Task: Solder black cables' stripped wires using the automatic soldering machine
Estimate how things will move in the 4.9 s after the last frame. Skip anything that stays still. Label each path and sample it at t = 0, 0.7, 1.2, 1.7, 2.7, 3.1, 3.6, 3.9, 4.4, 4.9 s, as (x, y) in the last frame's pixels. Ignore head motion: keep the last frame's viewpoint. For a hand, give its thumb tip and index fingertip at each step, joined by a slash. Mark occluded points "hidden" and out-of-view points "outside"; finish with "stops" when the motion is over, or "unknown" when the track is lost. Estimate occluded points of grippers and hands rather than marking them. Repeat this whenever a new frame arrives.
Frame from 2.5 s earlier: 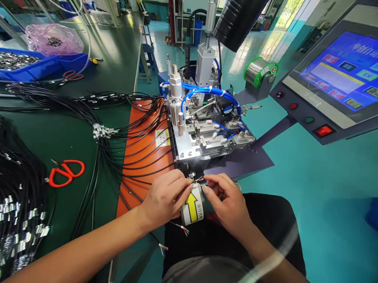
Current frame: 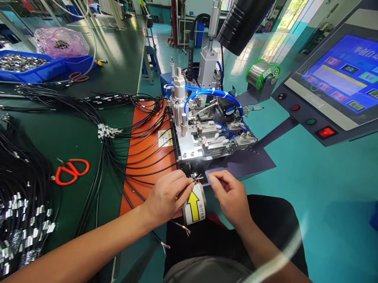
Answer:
right hand: (210, 179)/(207, 180) (201, 181)/(200, 181) (200, 181)/(199, 183) (200, 180)/(198, 183) (200, 179)/(196, 180) (200, 179)/(196, 181) (200, 179)/(198, 181) (200, 180)/(197, 181) (198, 178)/(196, 179) (196, 178)/(193, 179)

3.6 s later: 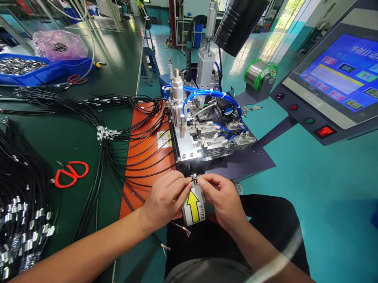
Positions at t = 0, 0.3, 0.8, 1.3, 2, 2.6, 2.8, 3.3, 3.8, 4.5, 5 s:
left hand: (190, 187)/(193, 185) (190, 187)/(193, 185) (191, 187)/(190, 187) (191, 189)/(193, 188) (191, 187)/(193, 185) (181, 182)/(191, 179) (181, 183)/(191, 181) (179, 182)/(189, 180) (179, 182)/(189, 181) (180, 182)/(189, 181) (183, 185)/(196, 176)
right hand: (200, 180)/(198, 182) (200, 180)/(197, 181) (198, 179)/(195, 180) (196, 179)/(193, 179) (202, 174)/(201, 181) stops

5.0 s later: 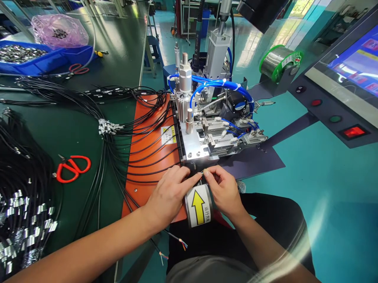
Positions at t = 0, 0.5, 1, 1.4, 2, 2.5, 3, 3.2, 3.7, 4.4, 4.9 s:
right hand: (206, 172)/(204, 176) (207, 172)/(204, 177) (206, 172)/(204, 176) (206, 172)/(204, 176) (207, 172)/(204, 177) (205, 172)/(204, 177) (206, 173)/(204, 178) (203, 179)/(203, 187) (203, 178)/(203, 183) (207, 175)/(206, 181) (204, 169)/(204, 176)

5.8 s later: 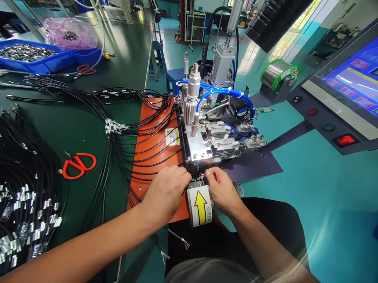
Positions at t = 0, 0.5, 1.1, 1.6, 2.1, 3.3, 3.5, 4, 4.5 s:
black cable with stripped wires: (136, 197) (136, 199) (142, 186) (144, 177) stops
left hand: (185, 180)/(188, 186) (179, 193)/(193, 181) (199, 193)/(205, 184) (199, 186)/(201, 187) (199, 185)/(201, 183) (199, 187)/(199, 188) (199, 186)/(199, 187) (199, 187)/(197, 188) (199, 186)/(197, 190)
right hand: (206, 170)/(205, 180) (181, 274)/(191, 273) (207, 196)/(208, 215) (219, 183)/(212, 183) (222, 189)/(217, 180) (216, 184)/(212, 180) (219, 183)/(215, 179) (217, 186)/(210, 180) (216, 185)/(210, 179)

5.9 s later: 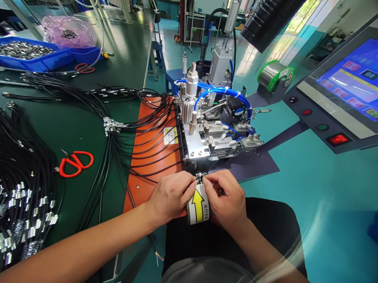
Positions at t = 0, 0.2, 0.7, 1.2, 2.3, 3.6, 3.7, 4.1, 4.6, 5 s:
right hand: (209, 181)/(204, 181) (208, 182)/(204, 181) (204, 183)/(200, 184) (209, 176)/(206, 177) (208, 174)/(206, 179) (202, 175)/(202, 177) (201, 175)/(201, 177) (203, 177)/(202, 179) (210, 171)/(209, 179) (209, 171)/(208, 180)

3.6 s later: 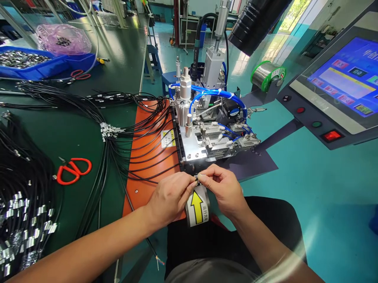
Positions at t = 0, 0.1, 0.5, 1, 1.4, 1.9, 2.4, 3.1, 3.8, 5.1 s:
left hand: (194, 186)/(195, 187) (194, 187)/(195, 188) (196, 188)/(196, 189) (195, 187)/(195, 188) (195, 187)/(194, 188) (192, 185)/(196, 180) (185, 184)/(195, 179) stops
right hand: (200, 177)/(200, 179) (199, 177)/(200, 179) (201, 179)/(200, 180) (208, 173)/(207, 181) (206, 173)/(206, 181) stops

